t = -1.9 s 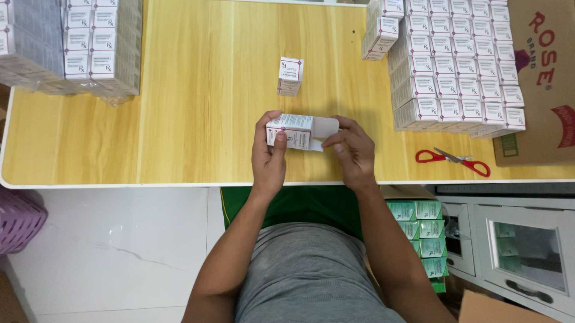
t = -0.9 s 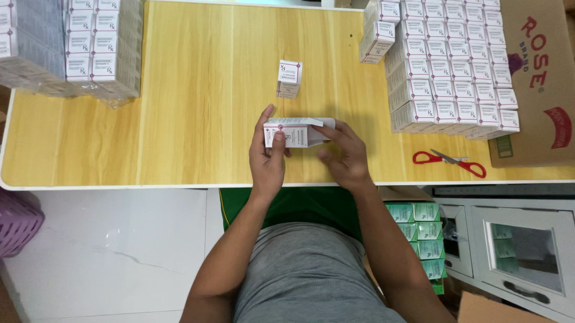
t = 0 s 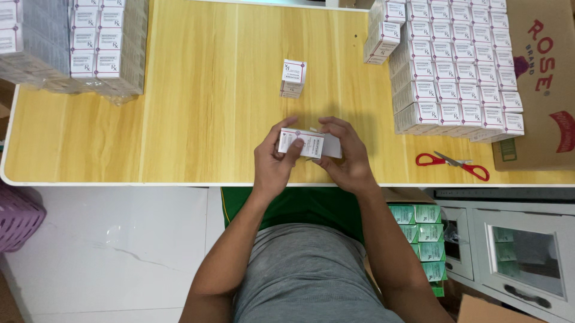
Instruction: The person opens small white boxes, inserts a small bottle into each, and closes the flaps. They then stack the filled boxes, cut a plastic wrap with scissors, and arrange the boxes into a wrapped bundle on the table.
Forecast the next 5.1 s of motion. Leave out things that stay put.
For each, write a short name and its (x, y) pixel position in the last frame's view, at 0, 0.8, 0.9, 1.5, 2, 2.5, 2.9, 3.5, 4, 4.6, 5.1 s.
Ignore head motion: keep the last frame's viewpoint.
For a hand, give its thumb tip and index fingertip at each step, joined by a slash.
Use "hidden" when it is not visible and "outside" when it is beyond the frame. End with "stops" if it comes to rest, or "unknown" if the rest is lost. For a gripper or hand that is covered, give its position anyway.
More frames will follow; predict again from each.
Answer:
left hand: (301, 141)/(295, 120) (310, 154)/(299, 130) (308, 152)/(299, 132) (300, 145)/(292, 127) (298, 142)/(292, 128) (295, 140)/(291, 128) (297, 141)/(292, 128) (302, 145)/(296, 128) (291, 138)/(292, 127) (289, 137)/(292, 129) (285, 136)/(290, 128)
right hand: (313, 159)/(321, 129) (319, 151)/(321, 137) (319, 154)/(322, 138) (329, 144)/(337, 130) (328, 140)/(329, 125) (324, 142)/(329, 129) (327, 140)/(336, 132) (332, 136)/(337, 126) (330, 141)/(338, 138) (326, 146)/(332, 136) (329, 145)/(331, 134)

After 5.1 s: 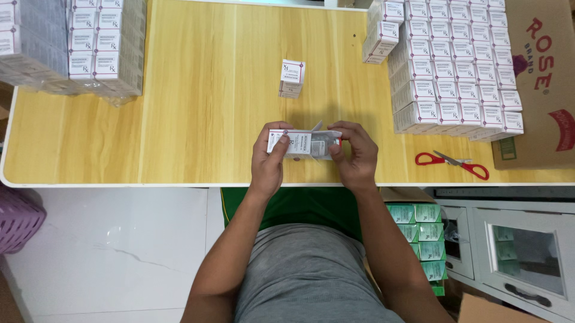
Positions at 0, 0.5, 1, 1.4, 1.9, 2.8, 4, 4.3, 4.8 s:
small white medicine box: (290, 142) (294, 146) (296, 147) (294, 145) (295, 144) (299, 146) stops
left hand: (285, 136)/(290, 128) (294, 141)/(295, 131) (299, 145)/(296, 132) (294, 141)/(293, 130) (297, 143)/(293, 129) (304, 149)/(297, 131) (318, 164)/(300, 135) stops
right hand: (329, 144)/(331, 134) (319, 153)/(324, 135) (323, 147)/(329, 136) (325, 147)/(327, 134) (330, 142)/(350, 120) (341, 141)/(346, 115) (321, 151)/(326, 140) (321, 150)/(326, 140) (325, 146)/(327, 142)

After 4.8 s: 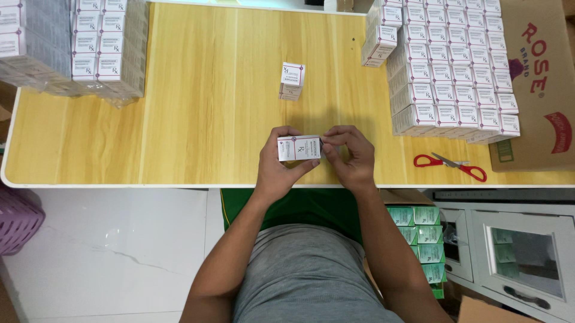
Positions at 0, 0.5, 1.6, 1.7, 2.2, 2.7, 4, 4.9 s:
right hand: (325, 146)/(326, 141) (324, 146)/(326, 138) (328, 142)/(330, 134) (328, 142)/(329, 135) (327, 142)/(329, 135) (328, 142)/(333, 132) (327, 143)/(331, 134) (324, 151)/(328, 130)

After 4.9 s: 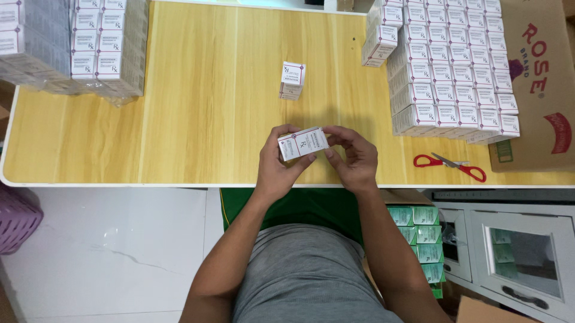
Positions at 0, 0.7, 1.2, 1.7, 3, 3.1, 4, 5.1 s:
small white medicine box: (303, 144) (302, 144) (302, 143) (321, 141) (383, 58) stops
small white medicine box: (291, 81) (291, 81) (291, 81) (291, 81) (291, 81) (291, 81) (304, 140) (311, 147)
left hand: (313, 156)/(298, 131) (311, 157)/(299, 129) (311, 157)/(300, 128) (323, 168)/(313, 126) (312, 153)/(306, 125) (308, 149)/(295, 123) (308, 156)/(292, 120) (311, 160)/(305, 136)
right hand: (325, 150)/(328, 130) (328, 149)/(331, 140) (327, 149)/(329, 138) (321, 146)/(335, 124) (307, 95)/(314, 57) (289, 106)/(293, 64) (329, 141)/(327, 125) (331, 152)/(340, 144)

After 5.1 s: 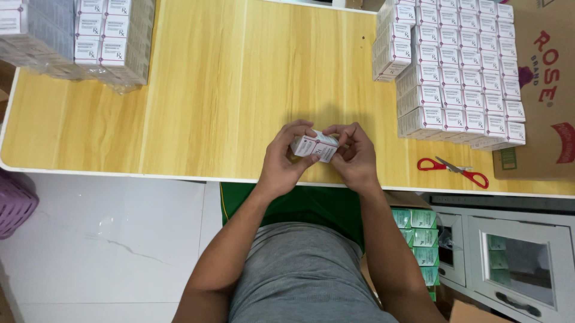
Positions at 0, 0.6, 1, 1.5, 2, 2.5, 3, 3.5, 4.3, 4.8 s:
small white medicine box: (315, 146) (300, 133) (304, 135) (304, 138) (306, 144) (305, 141) (295, 134) stops
small clear bottle with red cap: hidden hidden hidden hidden hidden (331, 141) (328, 132) stops
left hand: (315, 160)/(310, 135) (302, 140)/(292, 119) (302, 144)/(295, 119) (301, 144)/(295, 123) (306, 150)/(303, 133) (302, 147)/(296, 130) (293, 138)/(285, 122) stops
right hand: (335, 153)/(344, 145) (338, 149)/(329, 136) (325, 150)/(327, 132) (325, 149)/(327, 132) (326, 151)/(327, 141) (336, 145)/(338, 132) (349, 131)/(349, 124) (341, 135)/(343, 117) (340, 136)/(344, 120) (346, 134)/(349, 118)

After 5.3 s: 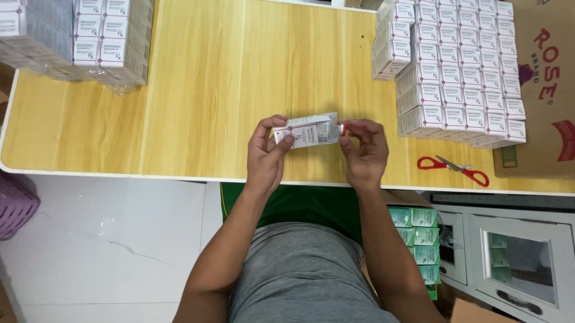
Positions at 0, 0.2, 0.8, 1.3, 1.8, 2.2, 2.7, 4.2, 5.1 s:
small white medicine box: (296, 134) (296, 135) (299, 135) (302, 136) (301, 138) (299, 137) (306, 144) (308, 146) (306, 140)
left hand: (291, 139)/(283, 124) (291, 138)/(283, 124) (293, 139)/(287, 124) (297, 141)/(290, 126) (295, 141)/(289, 127) (293, 140)/(287, 127) (302, 148)/(297, 130) stops
right hand: (340, 138)/(349, 127) (341, 136)/(345, 131) (334, 141)/(338, 127) (337, 140)/(343, 128) (339, 142)/(339, 139) (329, 149)/(333, 142) (326, 155)/(333, 152) (333, 148)/(335, 134) (331, 145)/(333, 138)

